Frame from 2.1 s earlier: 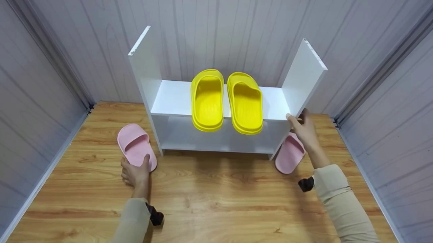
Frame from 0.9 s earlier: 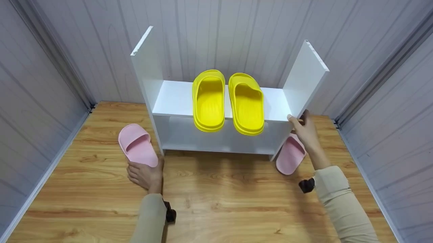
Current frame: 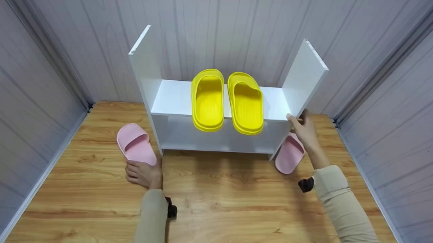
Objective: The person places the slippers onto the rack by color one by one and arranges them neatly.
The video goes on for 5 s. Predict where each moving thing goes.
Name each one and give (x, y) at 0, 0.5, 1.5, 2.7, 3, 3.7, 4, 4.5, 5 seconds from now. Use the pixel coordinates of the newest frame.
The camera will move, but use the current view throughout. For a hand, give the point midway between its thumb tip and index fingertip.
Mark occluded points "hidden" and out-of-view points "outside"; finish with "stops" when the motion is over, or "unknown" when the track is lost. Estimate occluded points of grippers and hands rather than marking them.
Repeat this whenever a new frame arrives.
pink slipper: (136, 144) (135, 144) (130, 142) (122, 146) (121, 150) (124, 158) (125, 162) (136, 165) (151, 159)
left hand: (141, 158) (137, 158) (126, 155) (106, 156) (101, 158) (98, 163) (98, 165) (108, 167) (127, 166)

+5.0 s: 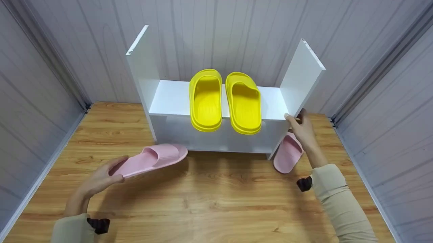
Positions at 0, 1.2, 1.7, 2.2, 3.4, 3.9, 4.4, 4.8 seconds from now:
pink slipper: (150, 159) (180, 150) (186, 148) (191, 145) (196, 139) stops
left hand: (125, 167) (164, 161) (171, 165) (180, 161) (189, 151) (189, 149) (183, 145) (159, 122)

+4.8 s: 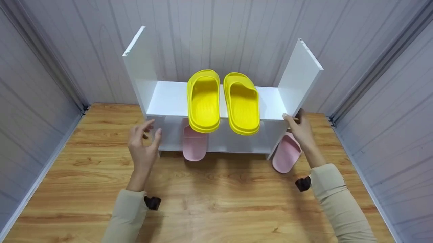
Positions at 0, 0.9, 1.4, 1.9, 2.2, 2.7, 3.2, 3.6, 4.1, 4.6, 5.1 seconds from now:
left hand: (156, 123) (148, 102) (148, 103) stops
right hand: (286, 109) (286, 109) (286, 110) (290, 116) (294, 129) (292, 145) (289, 150) (288, 151) (287, 151) (286, 150) (291, 149)

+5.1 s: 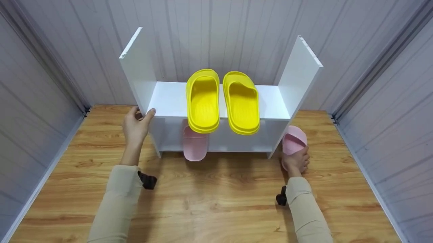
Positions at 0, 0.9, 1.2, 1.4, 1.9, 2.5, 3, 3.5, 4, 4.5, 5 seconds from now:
pink slipper: (294, 146) (295, 142) (296, 142) (297, 143) (297, 149) (298, 158) (294, 168) (278, 165) (264, 153) (257, 149) (255, 148)
right hand: (292, 147) (298, 146) (302, 147) (303, 148) (309, 152) (314, 160) (311, 169) (295, 168) (278, 159) (267, 157) (261, 157)

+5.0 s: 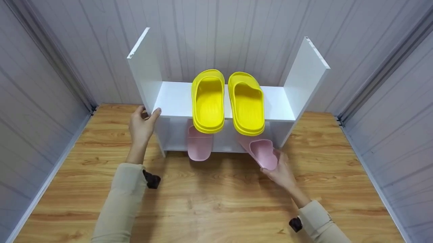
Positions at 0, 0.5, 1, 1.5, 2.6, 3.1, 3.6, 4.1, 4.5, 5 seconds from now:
pink slipper: (259, 148) (259, 148) (259, 152) (259, 153) (256, 150) (254, 145) (251, 140) (247, 139) (245, 138) (243, 138)
right hand: (266, 159) (263, 156) (269, 161) (270, 161) (266, 166) (262, 160) (258, 155) (255, 151) (254, 149) (252, 148)

